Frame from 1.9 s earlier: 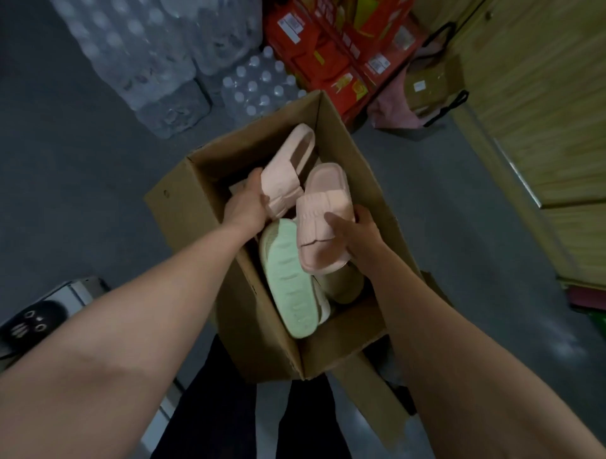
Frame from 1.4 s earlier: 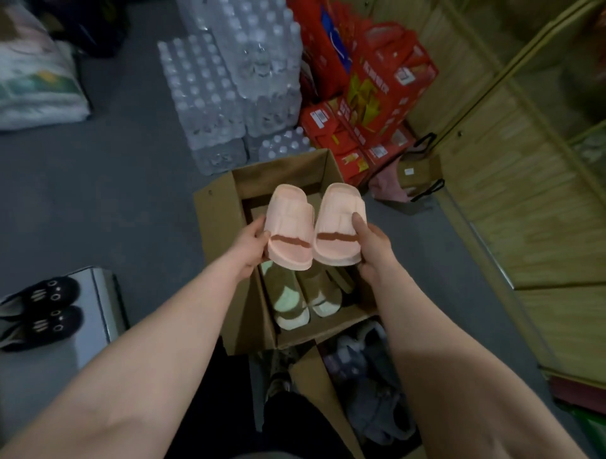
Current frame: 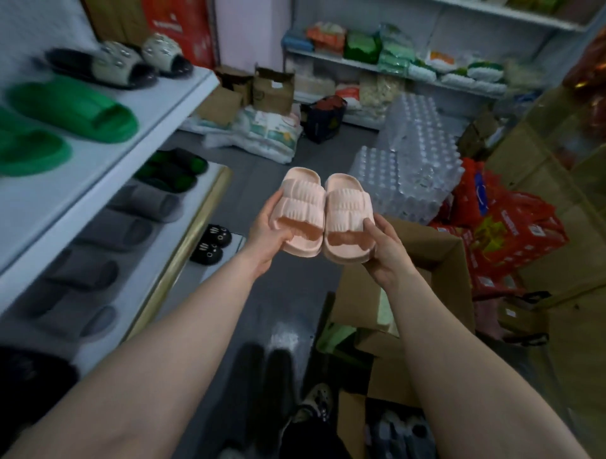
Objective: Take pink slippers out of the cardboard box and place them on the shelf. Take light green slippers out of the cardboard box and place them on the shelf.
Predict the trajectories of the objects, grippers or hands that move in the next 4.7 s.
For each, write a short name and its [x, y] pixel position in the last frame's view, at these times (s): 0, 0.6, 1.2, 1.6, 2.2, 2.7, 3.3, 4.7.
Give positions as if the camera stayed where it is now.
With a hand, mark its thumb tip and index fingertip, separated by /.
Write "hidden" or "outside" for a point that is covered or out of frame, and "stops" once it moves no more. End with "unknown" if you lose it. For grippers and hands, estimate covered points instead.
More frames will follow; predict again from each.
pink slide slipper: [300, 212] [103, 201] outside outside outside outside outside hidden
pink slide slipper: [347, 218] [156, 188] outside outside outside outside outside hidden
left hand: [294, 237]/[286, 192] [127, 232]/[75, 178] outside outside outside outside [24, 215]/[10, 181] [427, 259]/[427, 245]
right hand: [362, 224]/[367, 217] [210, 196]/[209, 167] [10, 199]/[2, 170] outside outside outside [110, 189]/[103, 159] [450, 288]/[447, 282]

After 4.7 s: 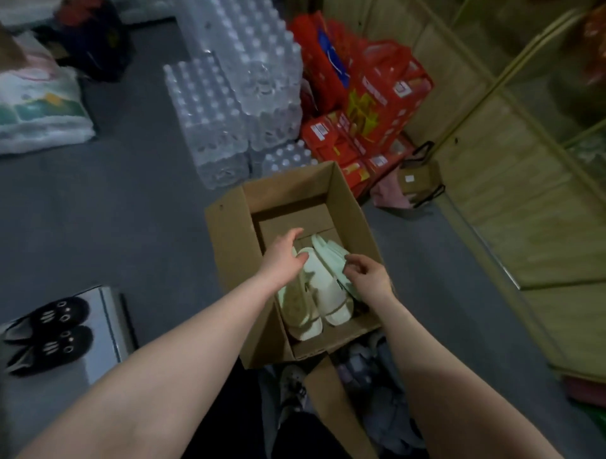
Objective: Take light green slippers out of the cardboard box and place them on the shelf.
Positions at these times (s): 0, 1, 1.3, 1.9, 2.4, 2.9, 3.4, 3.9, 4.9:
light green ribbed slipper: [294, 296] [287, 283] [295, 268] [307, 246] [310, 269] [301, 265] [282, 241] [278, 229] [147, 355]
light green ribbed slipper: [335, 263] [335, 263] [335, 263] [337, 258] [321, 240] [320, 238] [317, 264] [319, 257] [248, 304]
left hand: [310, 253]/[303, 228] [303, 272]/[280, 247] [300, 240]/[269, 235] [286, 227]/[285, 210] [294, 244]/[289, 224] [275, 252]/[270, 238] [288, 257]/[269, 242] [286, 248]/[267, 233] [183, 403]/[128, 355]
right hand: [351, 270]/[345, 260] [296, 287]/[304, 286] [300, 281]/[303, 273] [341, 262]/[346, 256] [328, 254]/[341, 246] [342, 234]/[335, 239] [320, 243]/[331, 250] [304, 256]/[335, 251] [267, 353]/[281, 298]

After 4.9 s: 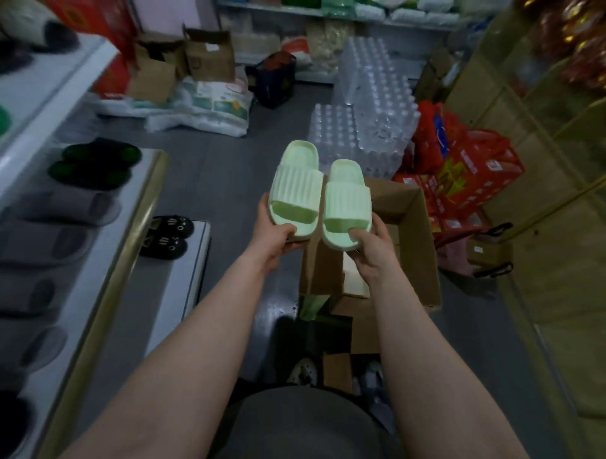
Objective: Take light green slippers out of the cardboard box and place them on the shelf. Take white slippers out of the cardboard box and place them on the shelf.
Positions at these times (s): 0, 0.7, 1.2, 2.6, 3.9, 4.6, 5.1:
light green ribbed slipper: [296, 189] [66, 309] outside hidden hidden hidden hidden
light green ribbed slipper: [347, 204] [165, 288] outside hidden hidden hidden hidden
left hand: [295, 232]/[278, 195] [102, 369]/[36, 324] outside unknown
right hand: [348, 236]/[365, 215] [200, 326]/[209, 277] [38, 368]/[55, 297] outside [184, 272]/[181, 235] [347, 209]/[353, 195] [382, 251]/[389, 244]

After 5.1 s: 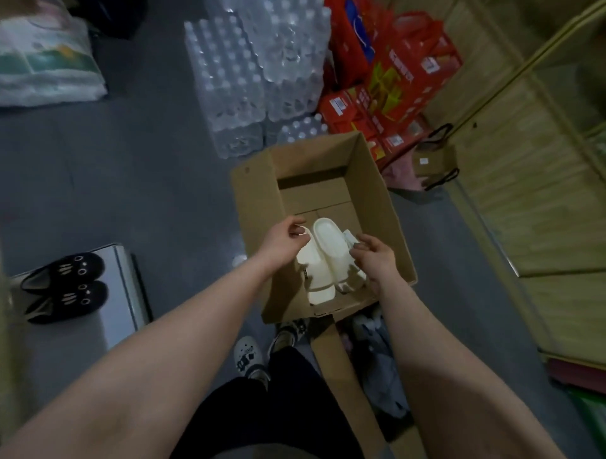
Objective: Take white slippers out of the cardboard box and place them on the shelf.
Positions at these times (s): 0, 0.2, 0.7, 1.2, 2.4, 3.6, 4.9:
white slide slipper: [314, 268] [314, 268] [316, 253] [316, 249] [323, 234] [303, 165] outside
white slide slipper: [338, 254] [338, 254] [340, 250] [341, 251] [354, 237] [368, 162] outside
left hand: [308, 235]/[304, 219] [323, 235]/[319, 219] [335, 266]/[326, 258] [328, 264]/[327, 258] [322, 246]/[303, 235] [294, 197]/[280, 179] outside
right hand: [351, 255]/[355, 239] [358, 254]/[364, 240] [361, 260]/[360, 250] [345, 254]/[358, 248] [356, 233]/[370, 240] [367, 197]/[377, 180] outside

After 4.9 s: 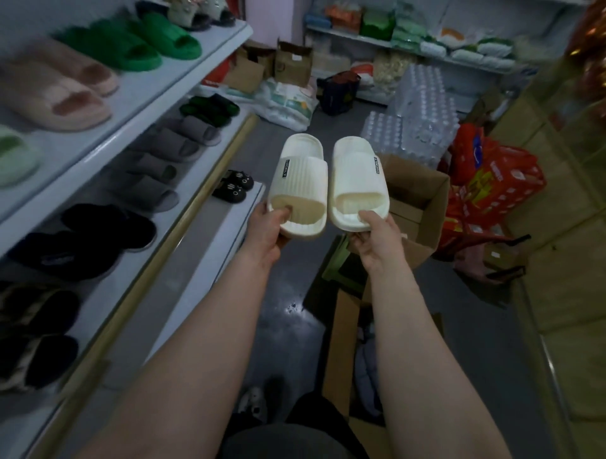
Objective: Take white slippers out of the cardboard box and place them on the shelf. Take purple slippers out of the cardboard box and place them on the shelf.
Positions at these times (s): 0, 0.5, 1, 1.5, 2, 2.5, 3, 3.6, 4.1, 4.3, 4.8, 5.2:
white slide slipper: [300, 185] [234, 238] [69, 310] outside outside outside outside outside outside outside outside hidden
white slide slipper: [358, 184] [323, 290] outside outside outside outside outside outside outside outside hidden hidden
left hand: [290, 214]/[286, 198] [239, 326]/[222, 310] outside outside outside outside outside outside outside outside [249, 321]/[248, 297] [394, 304]/[397, 285]
right hand: [357, 214]/[367, 203] [328, 296]/[330, 271] [156, 424]/[152, 387] outside outside outside outside outside outside outside [282, 320]/[289, 298] [415, 317]/[418, 300]

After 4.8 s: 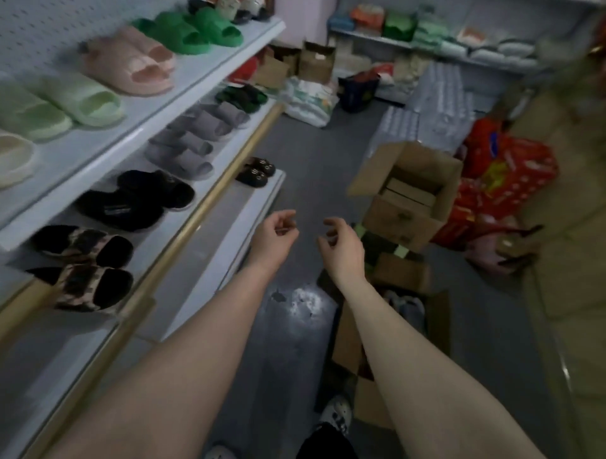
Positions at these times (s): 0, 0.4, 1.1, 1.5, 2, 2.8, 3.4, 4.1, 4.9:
purple plush bunny slipper: hidden [399, 343] [399, 343] [398, 337] [390, 352] [388, 315] [362, 300] [357, 315] [344, 287]
purple plush bunny slipper: hidden [381, 355] [381, 355] [381, 355] [383, 353] [386, 350] [378, 350] [375, 341] [381, 295]
left hand: [296, 233]/[296, 215] [411, 246]/[415, 231] [411, 291]/[414, 283] [397, 314]/[394, 303] [398, 326]/[386, 318] [377, 312]/[372, 305] [359, 302]/[352, 299] [351, 322]/[353, 322] [358, 298]/[345, 296]
right hand: [319, 238]/[326, 223] [429, 261]/[433, 249] [447, 331]/[446, 327] [422, 350]/[418, 352] [404, 356]/[402, 361] [395, 357]/[398, 360] [387, 346]/[387, 345] [376, 335]/[370, 356] [386, 308]/[387, 305]

